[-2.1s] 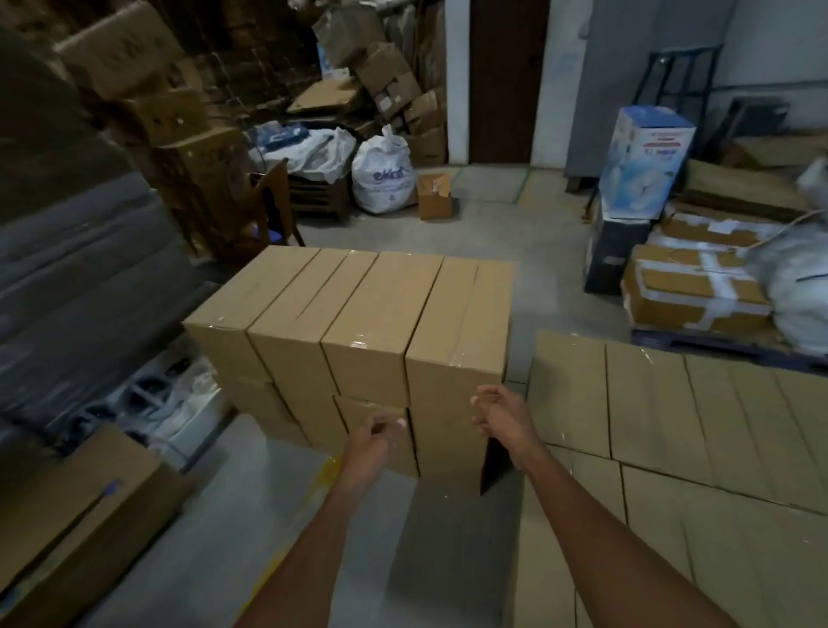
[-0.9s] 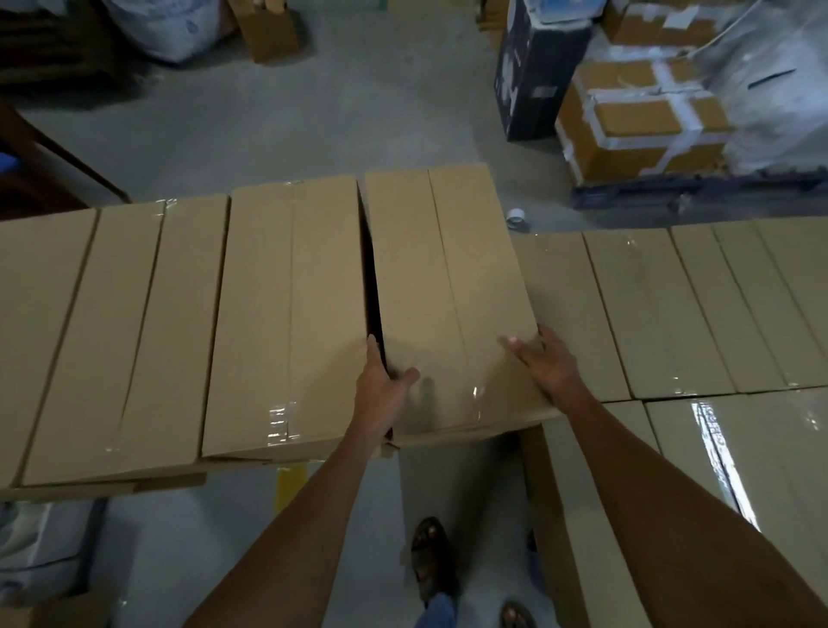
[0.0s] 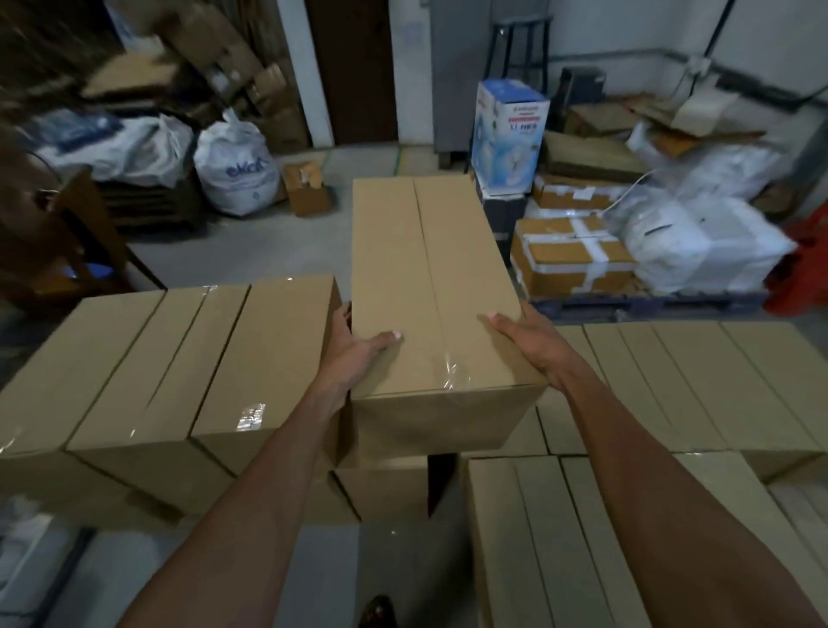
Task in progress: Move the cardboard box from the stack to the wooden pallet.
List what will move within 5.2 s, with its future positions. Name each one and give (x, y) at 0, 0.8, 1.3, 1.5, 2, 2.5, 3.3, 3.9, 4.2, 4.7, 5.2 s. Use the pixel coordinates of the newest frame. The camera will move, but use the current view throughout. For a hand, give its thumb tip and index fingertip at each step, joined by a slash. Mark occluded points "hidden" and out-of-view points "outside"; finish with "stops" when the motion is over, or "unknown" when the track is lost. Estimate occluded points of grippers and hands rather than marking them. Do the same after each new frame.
taped brown cardboard box: (437, 308) outside outside outside outside outside outside outside stops
left hand: (402, 335)/(357, 305) outside outside outside outside outside outside outside outside outside outside
right hand: (490, 313)/(494, 304) outside outside outside outside outside outside outside outside outside outside

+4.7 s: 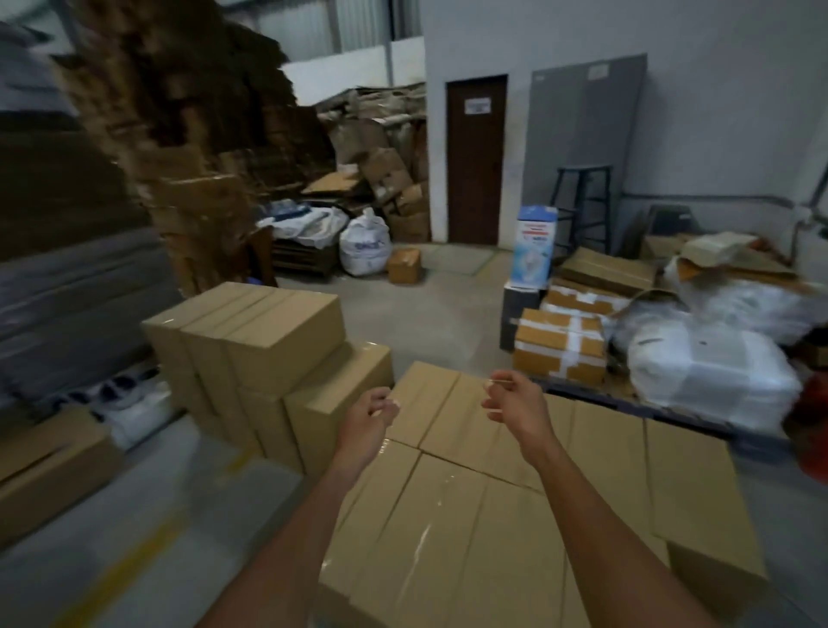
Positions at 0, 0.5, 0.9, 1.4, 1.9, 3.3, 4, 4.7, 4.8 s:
taped brown cardboard box: (287, 337) (287, 337) (287, 337) (287, 337) (287, 337) (304, 357) (309, 328) (368, 388) (384, 416)
left hand: (398, 409)/(392, 398) (150, 453)/(154, 446) (145, 413)/(146, 410) (158, 337)/(160, 337) (190, 308)/(193, 307) (254, 323)/(253, 320) (230, 291)/(235, 282) (259, 343)/(272, 325) (270, 366)/(288, 346)
right hand: (491, 386)/(488, 381) (254, 419)/(258, 416) (225, 387)/(226, 385) (217, 330)/(220, 330) (237, 314)/(242, 315) (281, 324)/(295, 329) (258, 301)/(270, 304) (283, 364)/(305, 371) (295, 394)/(316, 401)

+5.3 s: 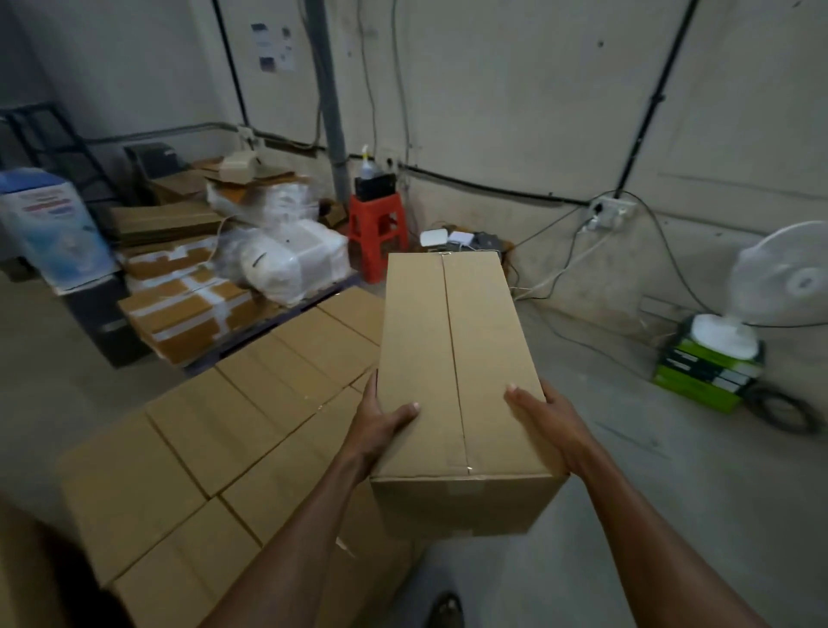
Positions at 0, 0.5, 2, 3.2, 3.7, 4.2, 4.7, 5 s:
taped brown cardboard box: (459, 388) (520, 300) (492, 334) (480, 343) (485, 332) stops
left hand: (424, 406)/(387, 370) (493, 317)/(463, 303) (492, 379)/(469, 375) (486, 395)/(462, 389) (476, 378)/(463, 374) (474, 297)/(463, 297) (474, 335)/(459, 339) (443, 486)/(422, 497)
right hand: (511, 386)/(514, 380) (550, 298)/(550, 302) (508, 343)/(499, 341) (497, 368)/(489, 358) (498, 350)/(497, 346) (483, 279)/(478, 279) (461, 284)/(453, 285) (429, 382)/(416, 383)

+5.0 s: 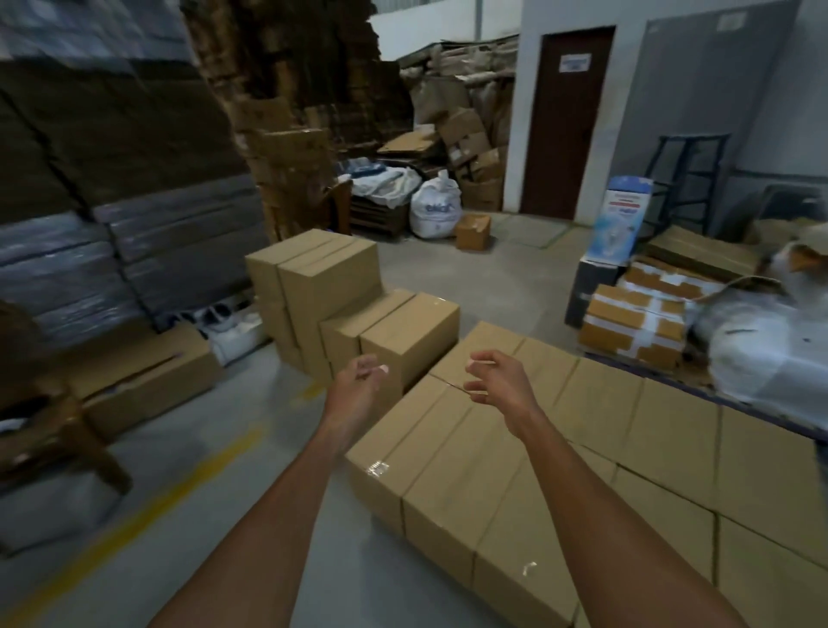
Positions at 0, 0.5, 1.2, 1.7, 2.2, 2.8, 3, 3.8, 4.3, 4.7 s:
taped brown cardboard box: (333, 282) (333, 282) (333, 282) (333, 282) (333, 282) (338, 286) (343, 289) (352, 239) (358, 243) (369, 279)
left hand: (385, 370)/(380, 363) (276, 316)/(272, 315) (230, 258)/(230, 259) (234, 228)/(235, 227) (277, 231)/(277, 231) (293, 252)/(293, 251) (298, 254)/(297, 252) (308, 213)/(306, 209) (302, 221)/(307, 213) (312, 251)/(320, 242)
right hand: (469, 365)/(469, 361) (340, 311)/(341, 310) (275, 259)/(280, 259) (270, 238)/(274, 239) (308, 239)/(312, 241) (319, 259)/(332, 267) (323, 261)/(336, 270) (336, 210)/(342, 206) (327, 218)/(338, 217) (338, 253)/(350, 252)

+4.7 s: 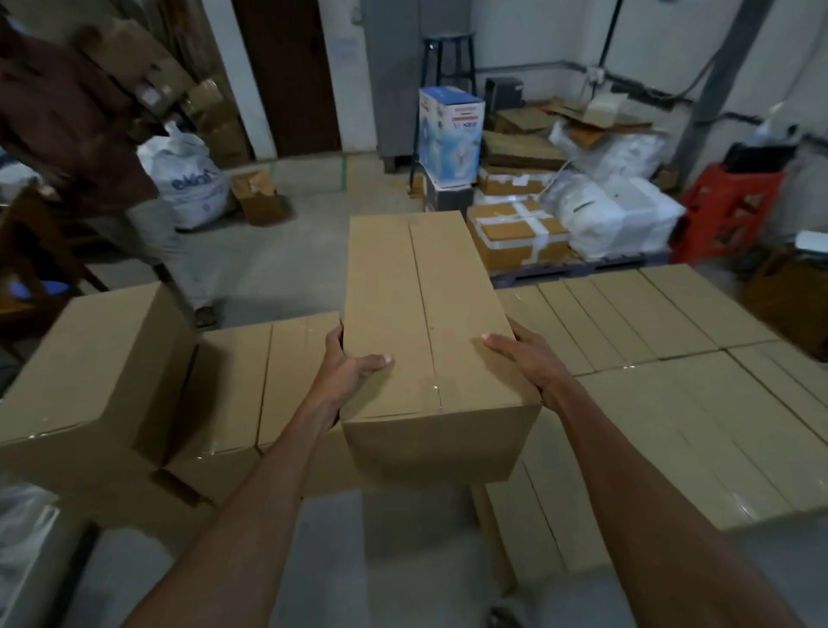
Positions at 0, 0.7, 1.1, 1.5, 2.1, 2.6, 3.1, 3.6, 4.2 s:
taped brown cardboard box: (430, 339) (507, 355) (487, 321) (475, 304) (476, 319) stops
left hand: (390, 361)/(354, 331) (516, 344)/(480, 332) (497, 316)/(467, 306) (483, 308)/(458, 296) (484, 324)/(459, 313) (482, 299)/(461, 298) (425, 291)/(417, 285) (196, 411)/(188, 405) (29, 460)/(23, 462)
right hand: (486, 337)/(486, 322) (573, 320)/(570, 308) (541, 300)/(539, 294) (524, 297)/(523, 287) (520, 313)/(522, 307) (534, 286)/(533, 285) (484, 256)/(481, 256) (300, 343)/(297, 338) (118, 404)/(125, 403)

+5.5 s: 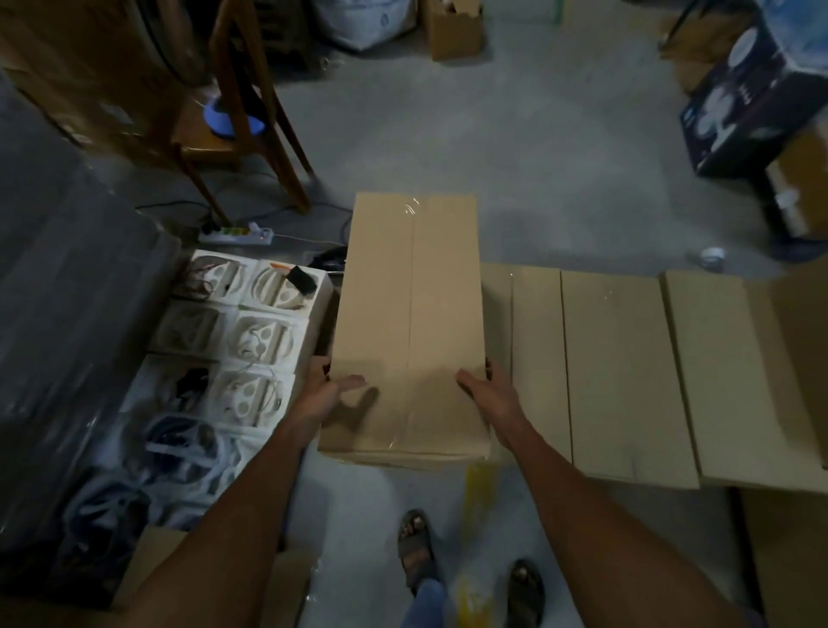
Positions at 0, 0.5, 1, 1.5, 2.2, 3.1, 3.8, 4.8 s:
taped brown cardboard box: (409, 326) (487, 300) (758, 375) outside outside outside outside outside
left hand: (371, 383)/(344, 367) (462, 344)/(434, 303) outside/(758, 448) outside unknown
right hand: (458, 374)/(471, 363) (583, 330)/(600, 305) outside unknown

